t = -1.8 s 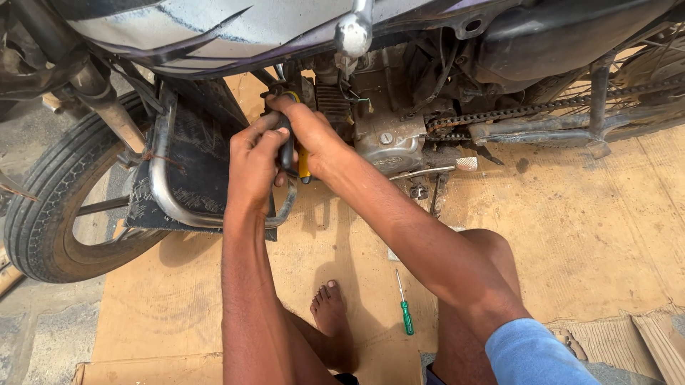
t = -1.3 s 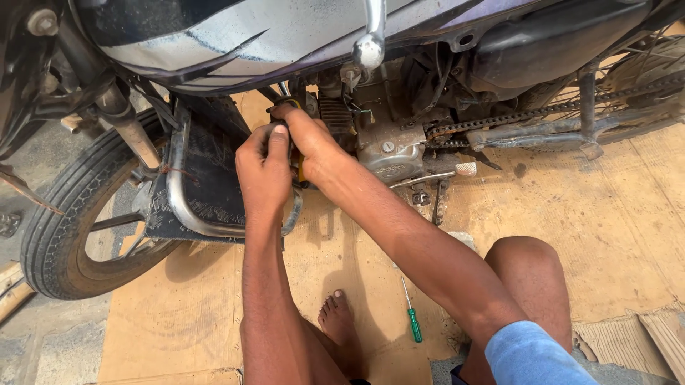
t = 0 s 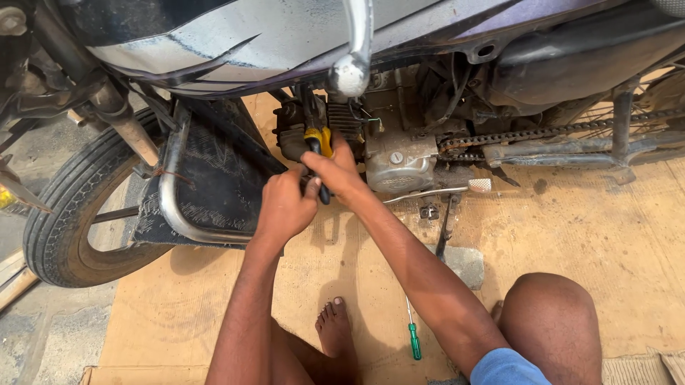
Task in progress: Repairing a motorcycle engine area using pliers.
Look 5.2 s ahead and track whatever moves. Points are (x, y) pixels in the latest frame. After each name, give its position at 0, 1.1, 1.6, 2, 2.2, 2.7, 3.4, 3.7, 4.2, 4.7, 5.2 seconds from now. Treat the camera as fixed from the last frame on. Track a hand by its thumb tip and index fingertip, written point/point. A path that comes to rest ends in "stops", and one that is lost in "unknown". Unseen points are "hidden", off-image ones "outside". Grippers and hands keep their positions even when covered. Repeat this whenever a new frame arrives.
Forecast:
yellow and black handled pliers: (318, 144) (281, 141) (275, 139) (275, 139) (274, 138) (273, 137) (284, 140) (288, 140) (289, 143) (299, 144) (312, 146)
left hand: (313, 177)/(306, 175) (261, 160)/(263, 146) (246, 145)/(248, 134) (247, 142)/(248, 130) (245, 147)/(249, 130) (249, 139)/(252, 123) (272, 153)/(267, 132) (278, 155)/(274, 133) (286, 167)/(278, 143) (306, 183)/(289, 154) (318, 198)/(307, 170)
right hand: (306, 155)/(313, 137) (283, 129)/(274, 143) (277, 127)/(267, 137) (275, 121)/(265, 138) (275, 120)/(268, 134) (274, 114)/(265, 122) (281, 117)/(281, 135) (277, 118)/(278, 133) (280, 133)/(276, 140) (291, 142)/(291, 151) (307, 154)/(306, 160)

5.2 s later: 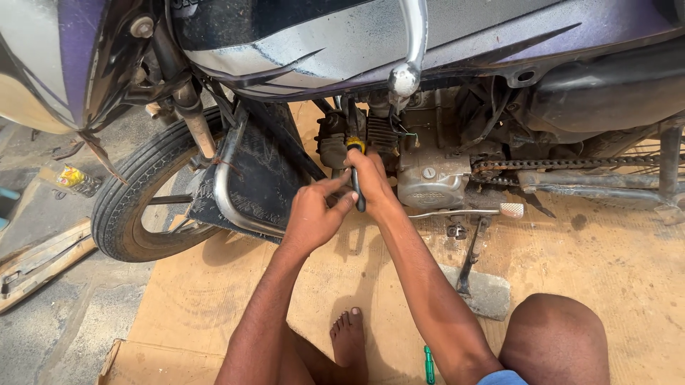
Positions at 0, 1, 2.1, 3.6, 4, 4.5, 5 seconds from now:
yellow and black handled pliers: (355, 151) (354, 160) (341, 159) (316, 140) (316, 143) (314, 137) (323, 149)
left hand: (355, 199)/(348, 172) (335, 147)/(331, 155) (331, 196)/(315, 193) (297, 155)/(285, 132) (305, 149)/(291, 129) (301, 157)/(295, 126) (310, 175)/(305, 147)
right hand: (349, 158)/(346, 164) (346, 172)/(341, 170) (339, 177)/(317, 160) (327, 131)/(312, 136) (325, 113)/(317, 126) (310, 113)/(318, 130) (319, 130)/(313, 132)

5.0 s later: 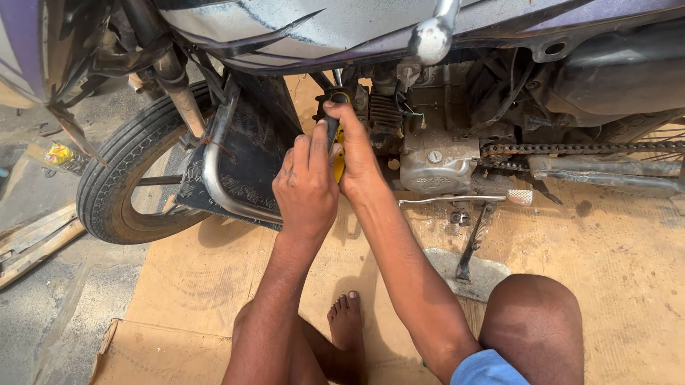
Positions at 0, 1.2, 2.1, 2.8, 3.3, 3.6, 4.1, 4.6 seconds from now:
yellow and black handled pliers: (335, 126) (345, 139) (360, 146) (358, 115) (350, 100) (350, 98) (345, 91) (332, 88)
left hand: (321, 154)/(317, 123) (345, 174)/(329, 145) (349, 171)/(338, 173) (361, 154)/(369, 147) (370, 146)/(375, 145) (376, 138)/(375, 140) (369, 123)/(380, 121) (367, 110)/(377, 111)
right hand: (331, 104)/(324, 107) (334, 126)/(333, 132) (342, 150)/(342, 146) (350, 122)/(366, 113) (352, 102)/(373, 102) (354, 97)/(371, 95) (347, 88)/(358, 74) (334, 84)/(342, 79)

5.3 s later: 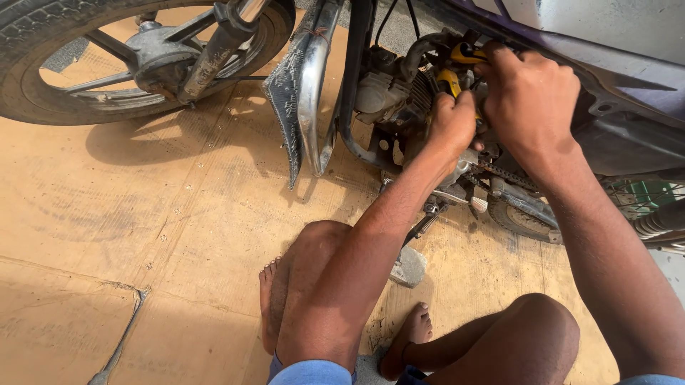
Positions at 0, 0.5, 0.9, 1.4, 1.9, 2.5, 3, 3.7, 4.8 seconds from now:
yellow and black handled pliers: (455, 67) (459, 65) (458, 66) (455, 75) (448, 80) (425, 92) (431, 91) (425, 85) (425, 87)
left hand: (471, 93)/(477, 104) (473, 96)/(473, 105) (472, 95)/(476, 109) (461, 98)/(466, 109) (426, 84)/(458, 107) (410, 97)/(414, 128) (435, 87)/(411, 111) (443, 93)/(420, 100) (443, 101)/(418, 103)
right hand: (486, 67)/(498, 69) (491, 64)/(496, 61) (489, 69)/(492, 60) (476, 84)/(485, 66) (452, 118)/(461, 85) (425, 140)/(441, 107) (428, 136)/(446, 108) (411, 137)/(414, 114) (409, 137)/(412, 114)

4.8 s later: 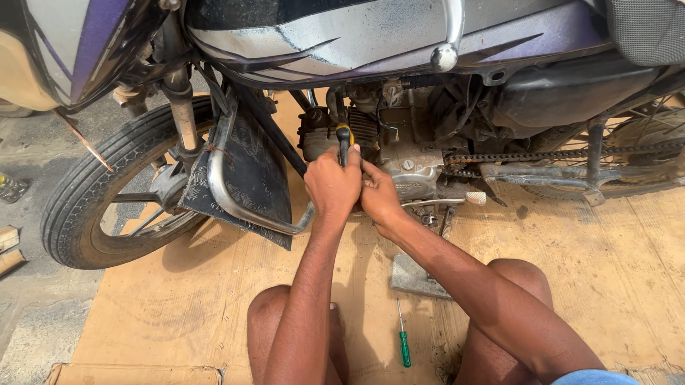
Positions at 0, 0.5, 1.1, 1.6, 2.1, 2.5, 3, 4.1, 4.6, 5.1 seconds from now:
yellow and black handled pliers: (344, 137) (346, 141) (357, 145) (352, 149) (356, 144) (350, 140) (340, 144) (346, 148) (340, 148) (341, 146)
left hand: (355, 146)/(341, 154) (354, 150)/(339, 156) (352, 153)/(347, 156) (350, 154)/(341, 155) (353, 152)/(349, 144) (335, 139)/(335, 138) (334, 115)/(335, 121) (338, 119)/(334, 116) (333, 119)/(333, 119) (336, 112)/(338, 120)
right hand: (353, 182)/(353, 158) (362, 161)/(347, 167) (355, 154)/(345, 165) (355, 162)/(346, 166) (356, 154)/(360, 158) (345, 160)/(358, 161) (331, 170)/(347, 164) (343, 172)/(352, 155) (334, 178)/(342, 160) (327, 172)/(343, 160)

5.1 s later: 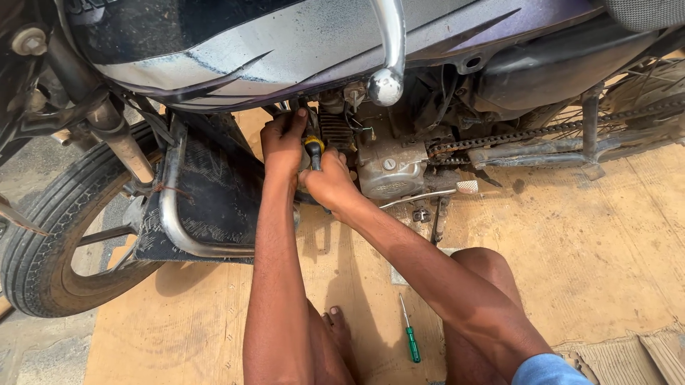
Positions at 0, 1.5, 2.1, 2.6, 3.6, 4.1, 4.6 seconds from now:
yellow and black handled pliers: (314, 147) (296, 127) (295, 129) (288, 133) (296, 131) (310, 159) (315, 163)
left hand: (303, 110)/(307, 118) (284, 126)/(296, 142) (280, 113)/(295, 129) (271, 117)/(288, 119) (289, 121)/(298, 121) (291, 106)/(297, 109) (297, 108)/(296, 108)
right hand: (302, 177)/(319, 160) (298, 117)/(292, 136) (298, 116)/(296, 137) (288, 117)/(296, 147) (278, 113)/(268, 140) (296, 159)/(299, 173) (310, 168)/(313, 172)

